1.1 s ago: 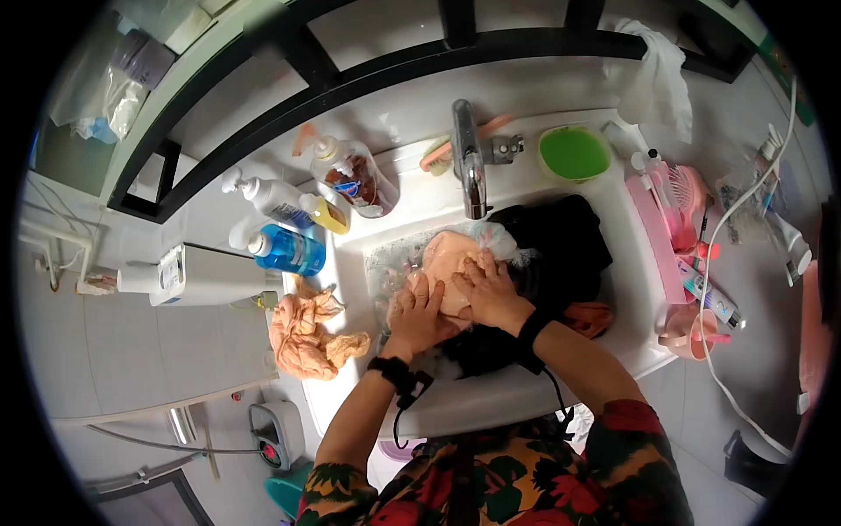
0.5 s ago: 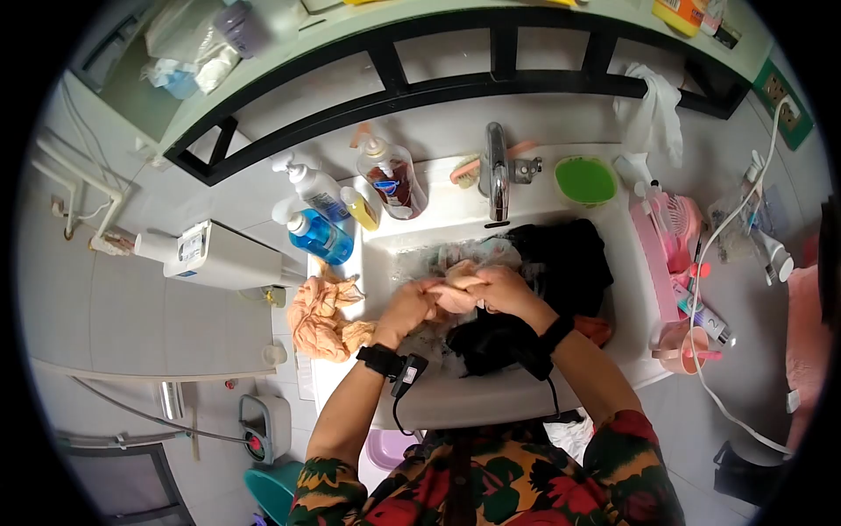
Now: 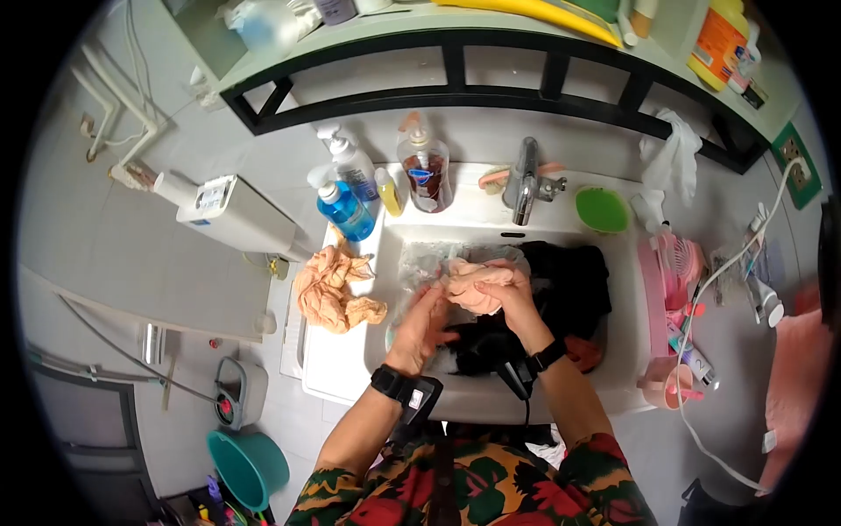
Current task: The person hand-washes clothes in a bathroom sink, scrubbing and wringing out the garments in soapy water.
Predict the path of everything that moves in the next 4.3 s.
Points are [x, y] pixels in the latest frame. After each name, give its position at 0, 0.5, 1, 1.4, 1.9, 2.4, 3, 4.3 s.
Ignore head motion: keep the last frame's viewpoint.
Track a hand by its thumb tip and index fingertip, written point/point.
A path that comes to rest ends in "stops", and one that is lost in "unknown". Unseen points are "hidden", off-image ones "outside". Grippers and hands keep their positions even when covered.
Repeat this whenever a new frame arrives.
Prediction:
pale peach-pink garment: [476, 285] [471, 297] [449, 294] [444, 295] [457, 298] [476, 328] [466, 316] [347, 327]
left hand: [441, 286]/[445, 286] [448, 288]/[451, 266] [411, 276]/[449, 280] [429, 278]/[429, 268] [460, 304]/[462, 298] [492, 369]/[500, 365] [462, 315]/[457, 292] [348, 356]/[344, 324]
right hand: [476, 284]/[483, 262] [510, 275]/[485, 265] [453, 288]/[456, 266] [465, 278]/[461, 278] [476, 285]/[464, 292] [459, 316]/[471, 323] [489, 291]/[475, 295] [493, 276]/[504, 264]

